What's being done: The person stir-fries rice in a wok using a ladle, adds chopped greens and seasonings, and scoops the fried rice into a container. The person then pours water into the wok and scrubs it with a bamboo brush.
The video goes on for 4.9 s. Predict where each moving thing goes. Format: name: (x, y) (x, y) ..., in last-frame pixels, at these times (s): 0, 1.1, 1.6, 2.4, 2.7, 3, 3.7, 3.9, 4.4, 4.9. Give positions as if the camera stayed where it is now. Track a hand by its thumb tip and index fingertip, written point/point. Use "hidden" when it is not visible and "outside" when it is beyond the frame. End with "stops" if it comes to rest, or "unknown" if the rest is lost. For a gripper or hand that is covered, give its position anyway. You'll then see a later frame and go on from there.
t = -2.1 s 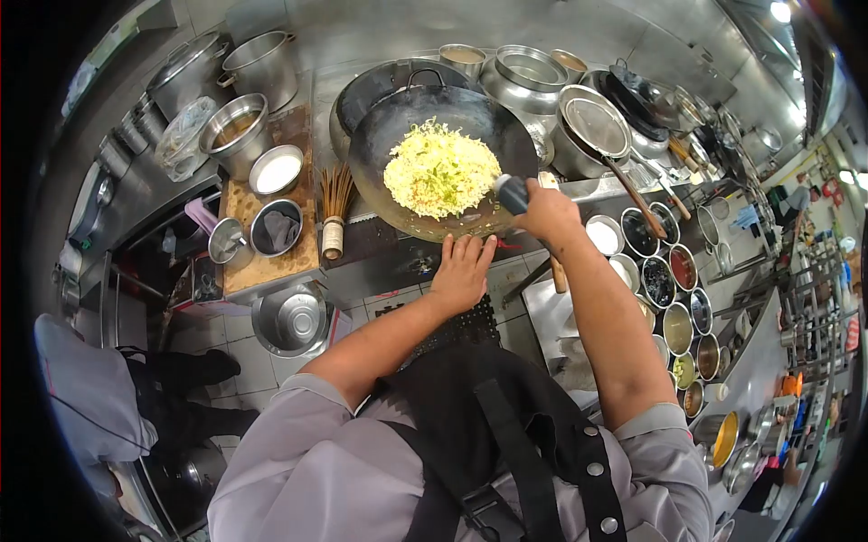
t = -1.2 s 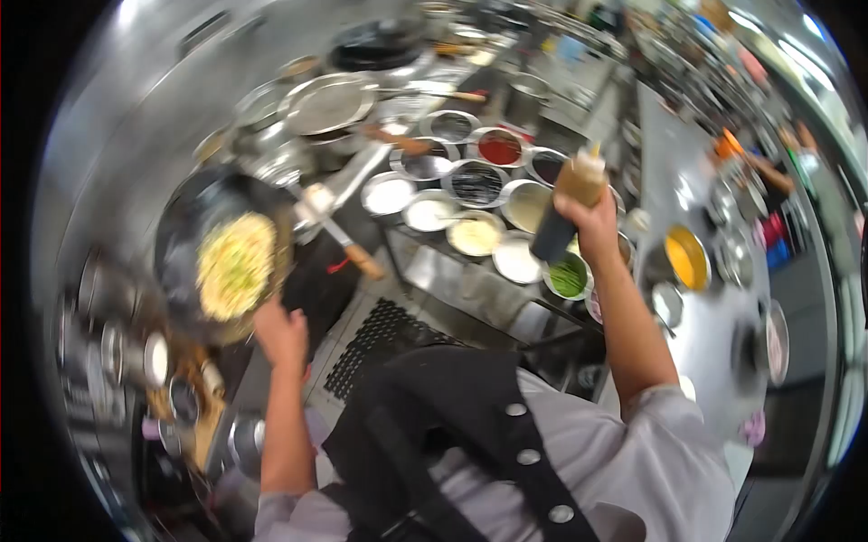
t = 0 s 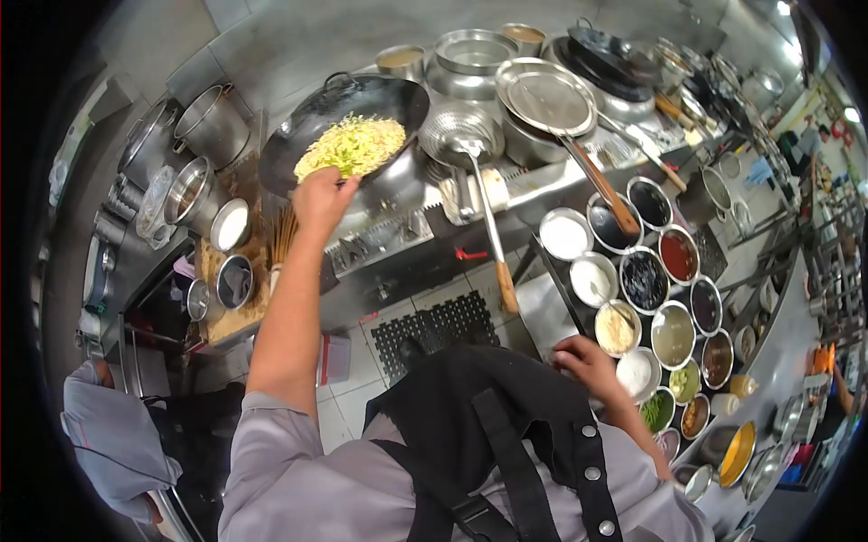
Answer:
black wok: (346, 133) (339, 92) (314, 109) (314, 112) (313, 108) (319, 134) (309, 106) (313, 139) stops
long steel ladle with wooden grip: (486, 210) (471, 166) (376, 90) (314, 94) (322, 101) (326, 95) (293, 112) (291, 100) (311, 105) (305, 107)
yellow fried rice: (350, 148) (340, 100) (314, 112) (316, 110) (310, 118) (314, 114) (307, 123) (308, 120) (308, 107) (307, 112)
left hand: (358, 177)/(338, 186) (352, 138)/(339, 150) (344, 140)/(333, 155) (350, 177)/(337, 191) (343, 160)/(332, 173) (346, 208)/(332, 219) (337, 166)/(327, 179) (344, 215)/(331, 227) stops
right hand: (563, 355)/(561, 349) (477, 246)/(473, 253) (479, 207)/(479, 174) (408, 172)/(405, 152) (436, 189)/(430, 169) (425, 182)/(418, 156) (399, 185)/(393, 164) (388, 178)/(382, 155) (414, 186)/(404, 161) (418, 186)/(408, 161)

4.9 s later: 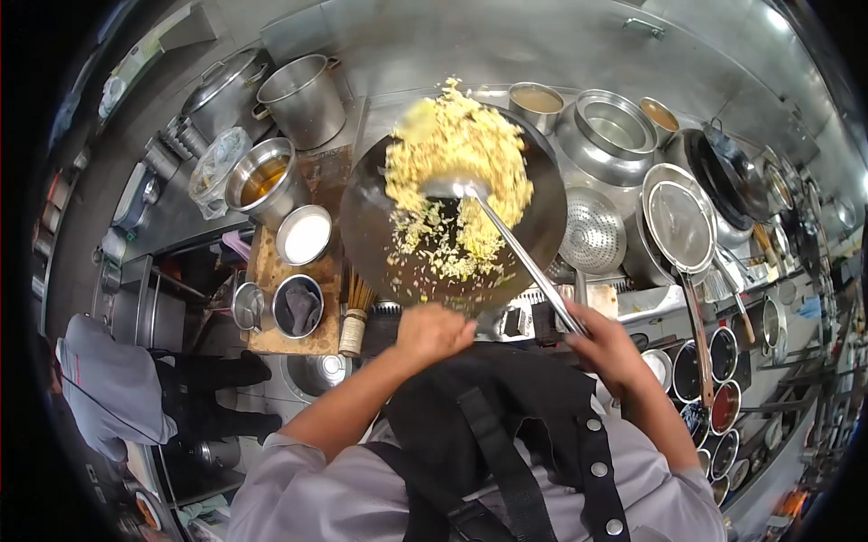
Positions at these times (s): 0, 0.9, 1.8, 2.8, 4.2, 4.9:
black wok: (452, 214) (461, 208) (458, 153) (455, 151) (467, 175) (462, 196)
long steel ladle with wooden grip: (513, 247) (520, 229) (492, 203) (529, 175) (534, 277) (529, 217)
yellow fried rice: (457, 173) (466, 164) (443, 171) (451, 161) (464, 187) (466, 157)
left hand: (473, 318)/(451, 323) (480, 316)/(457, 320) (476, 226)/(459, 231) (475, 223)/(457, 229) (486, 263)/(462, 271) (486, 297)/(464, 304)
right hand: (569, 333)/(565, 296) (570, 317)/(568, 282) (508, 256)/(514, 232) (530, 211)/(538, 189) (594, 355)/(586, 310) (575, 305)/(576, 264)

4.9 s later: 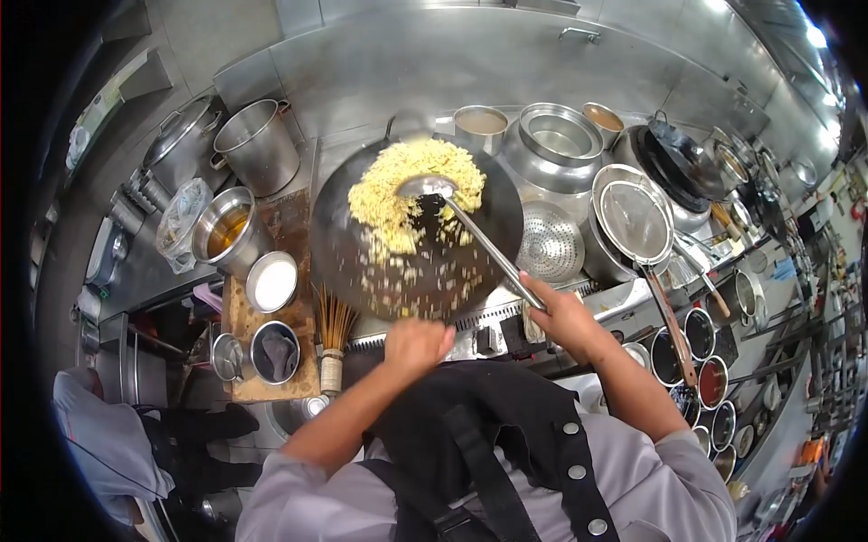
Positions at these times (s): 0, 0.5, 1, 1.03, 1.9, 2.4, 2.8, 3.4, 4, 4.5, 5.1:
black wok: (416, 228) (412, 186) (409, 186) (408, 186) (407, 186) (408, 199) (417, 234) (415, 215) (416, 197) (409, 190) (404, 185)
long steel ladle with wooden grip: (481, 238) (509, 232) (473, 234) (459, 234) (472, 210) (458, 264) (474, 238) (501, 287) (495, 293) (479, 268) (444, 219)
yellow fried rice: (415, 190) (410, 202) (405, 203) (403, 203) (399, 198) (410, 209) (419, 207) (419, 213) (410, 225) (404, 210) (393, 199)
left hand: (451, 320)/(432, 329) (437, 250)/(424, 260) (438, 251)/(422, 260) (438, 251)/(422, 260) (436, 250)/(421, 259) (438, 257)/(422, 270) (451, 334)/(433, 343) (447, 304)/(427, 314) (448, 270)/(429, 280) (438, 255)/(423, 264) (435, 253)/(422, 260)
right hand: (537, 314)/(532, 276) (551, 293)/(548, 264) (484, 273)/(492, 251) (477, 272)/(482, 251) (486, 250)/(488, 230) (520, 313)/(505, 280) (529, 312)/(520, 275) (568, 356)/(556, 321) (560, 355)/(549, 322) (519, 344)/(520, 313) (463, 269)/(466, 241)

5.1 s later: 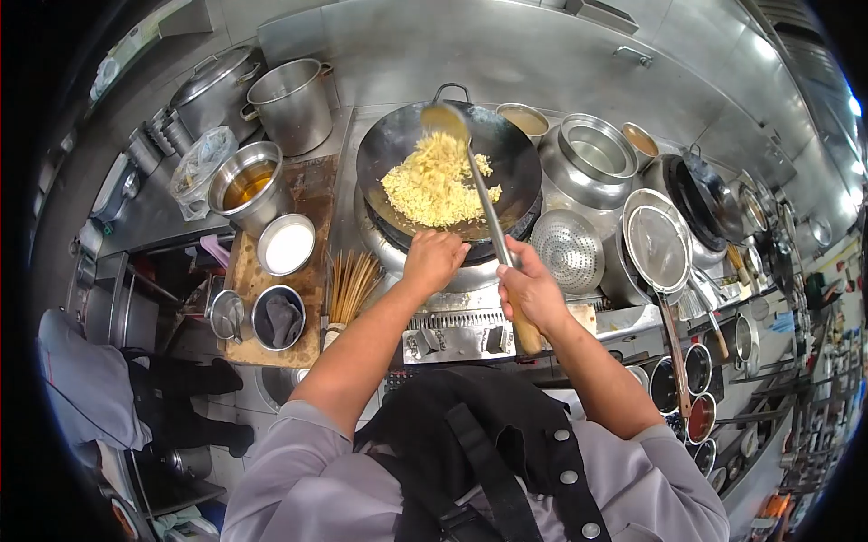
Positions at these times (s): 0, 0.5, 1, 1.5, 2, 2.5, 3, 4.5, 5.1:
black wok: (449, 171) (449, 169) (451, 169) (454, 169) (459, 221) (461, 222) (453, 204) (452, 175) (452, 175)
long steel ladle with wooden grip: (488, 213) (479, 209) (490, 203) (463, 219) (516, 245) (529, 268) (547, 232) (489, 232) (482, 216)
dark gray cloth: (281, 318) (281, 318) (281, 318) (281, 318) (281, 318) (281, 318) (281, 318) (274, 314) (370, 332)
yellow fried rice: (437, 183) (436, 185) (438, 180) (443, 189) (463, 197) (468, 189) (450, 196) (437, 193) (446, 192)
left hand: (468, 245)/(453, 249) (468, 244)/(453, 247) (466, 243)/(451, 250) (466, 244)/(449, 251) (471, 320)/(451, 326) (472, 327)/(447, 332) (466, 301)/(444, 303) (280, 306)/(270, 292) (344, 315)/(379, 305)
right hand: (499, 266)/(505, 239) (497, 256)/(494, 238) (507, 240)/(510, 223) (504, 273)/(499, 243) (562, 332)/(561, 293) (580, 352)/(577, 313) (569, 332)/(575, 294) (516, 282)/(513, 261) (497, 253)/(496, 240)

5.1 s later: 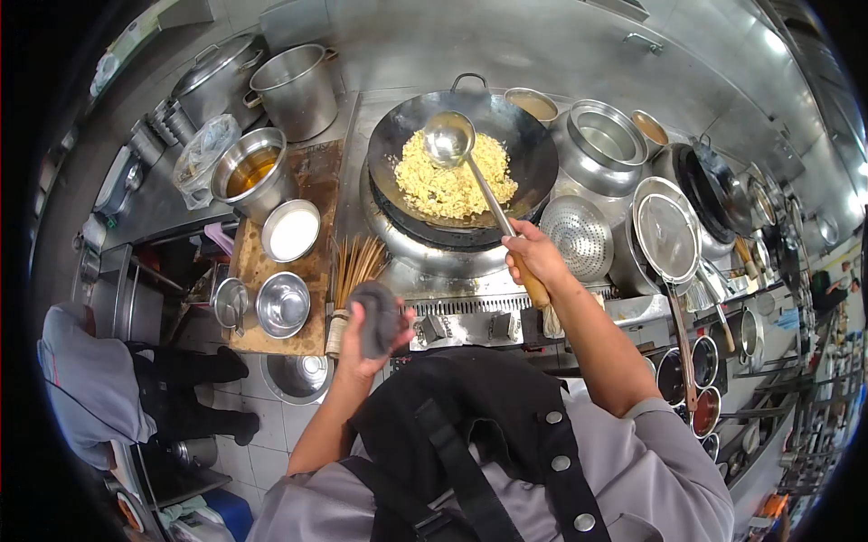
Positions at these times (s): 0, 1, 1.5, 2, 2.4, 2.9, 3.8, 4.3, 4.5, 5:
black wok: (462, 160) (475, 162) (465, 190) (464, 199) (465, 161) (461, 157) (463, 169) (473, 193) (473, 169) (472, 176)
long steel ladle with wooden grip: (491, 201) (569, 215) (520, 227) (525, 239) (536, 229) (498, 211) (509, 250) (537, 267) (552, 252) (528, 242)
dark gray cloth: (376, 320) (453, 230) (454, 295) (454, 316) (448, 234) (443, 233) (444, 244) (445, 298) (458, 264) (452, 277)
yellow fried rice: (454, 176) (475, 180) (466, 173) (466, 179) (460, 183) (446, 177) (461, 184) (473, 187) stops
left hand: (349, 302)/(385, 291) (446, 204)/(453, 212) (444, 267)/(444, 266) (446, 273)/(446, 270) (442, 209)/(440, 210) (439, 209)/(437, 211) (441, 220)/(443, 222) (444, 271)/(445, 272) (450, 246)/(449, 246) (445, 256)/(443, 256)
right hand: (506, 239)/(506, 225) (592, 317)/(600, 280) (563, 317)/(563, 277) (570, 324)/(568, 286) (537, 283)/(548, 254) (520, 273)/(519, 248) (573, 324)/(558, 283) (602, 359)/(595, 313) (602, 339)/(597, 297) (576, 331)/(572, 291)

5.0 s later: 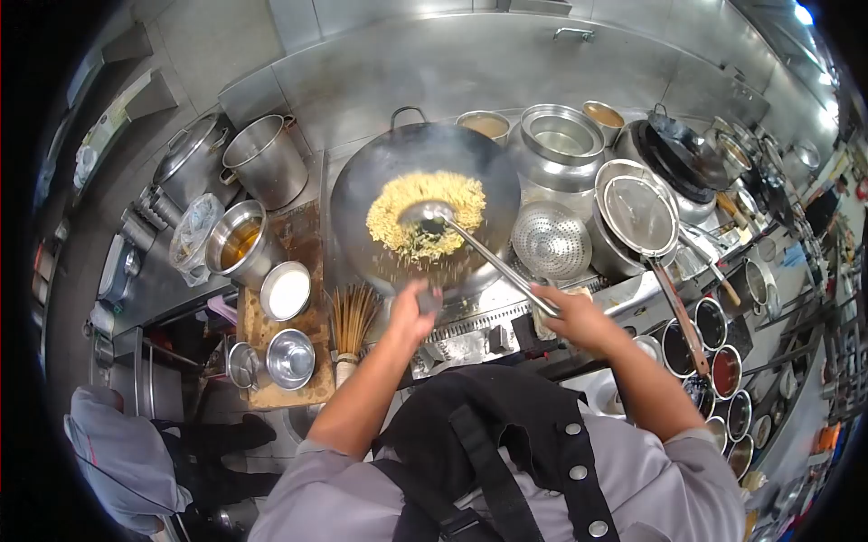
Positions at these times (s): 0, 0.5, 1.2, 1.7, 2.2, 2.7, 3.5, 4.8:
black wok: (426, 207) (424, 211) (420, 220) (419, 208) (416, 195) (418, 193) (422, 232) (421, 238)
long steel ladle with wooden grip: (488, 253) (483, 247) (495, 280) (518, 216) (445, 224) (445, 227) (496, 269) (494, 242)
dark gray cloth: (427, 301) (431, 311) (409, 309) (419, 282) (417, 266) (416, 266) (418, 345) (427, 351)
yellow fried rice: (426, 213) (425, 207) (416, 208) (415, 222) (400, 209) (407, 204) (420, 215) (416, 205)
left hand: (422, 284)/(421, 285) (423, 289)/(423, 289) (406, 290)/(407, 291) (413, 262)/(413, 264) (412, 245)/(411, 246) (410, 246)/(411, 246) (414, 313)/(414, 311) (423, 317)/(422, 313)
right hand: (554, 325)/(540, 288) (545, 319)/(533, 282) (580, 350)/(565, 311) (527, 300)/(537, 260) (478, 277)/(477, 248) (477, 267)/(474, 249) (565, 344)/(550, 297) (551, 335)/(541, 289)

